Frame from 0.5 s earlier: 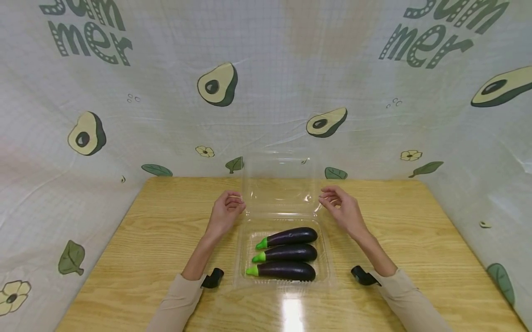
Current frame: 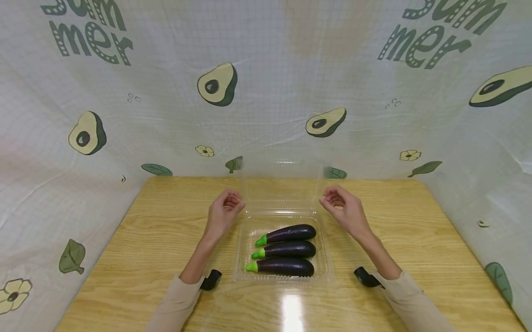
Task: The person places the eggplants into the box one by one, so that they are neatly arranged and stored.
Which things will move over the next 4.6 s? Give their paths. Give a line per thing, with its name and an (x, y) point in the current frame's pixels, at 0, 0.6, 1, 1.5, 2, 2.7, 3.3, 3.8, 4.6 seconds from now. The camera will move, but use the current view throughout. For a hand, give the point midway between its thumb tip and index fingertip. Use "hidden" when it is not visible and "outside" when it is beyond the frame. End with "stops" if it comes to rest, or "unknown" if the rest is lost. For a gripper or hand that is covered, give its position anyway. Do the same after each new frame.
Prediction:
clear plastic clamshell box: (283, 223) (284, 230) (285, 235) (286, 240) (285, 241) (283, 238) stops
left hand: (242, 203) (241, 206) (237, 207) (239, 217) (239, 224) (241, 226) (241, 224) (239, 233) (239, 265)
right hand: (325, 200) (328, 208) (330, 213) (335, 217) (335, 226) (332, 231) (329, 231) (331, 239) (333, 267)

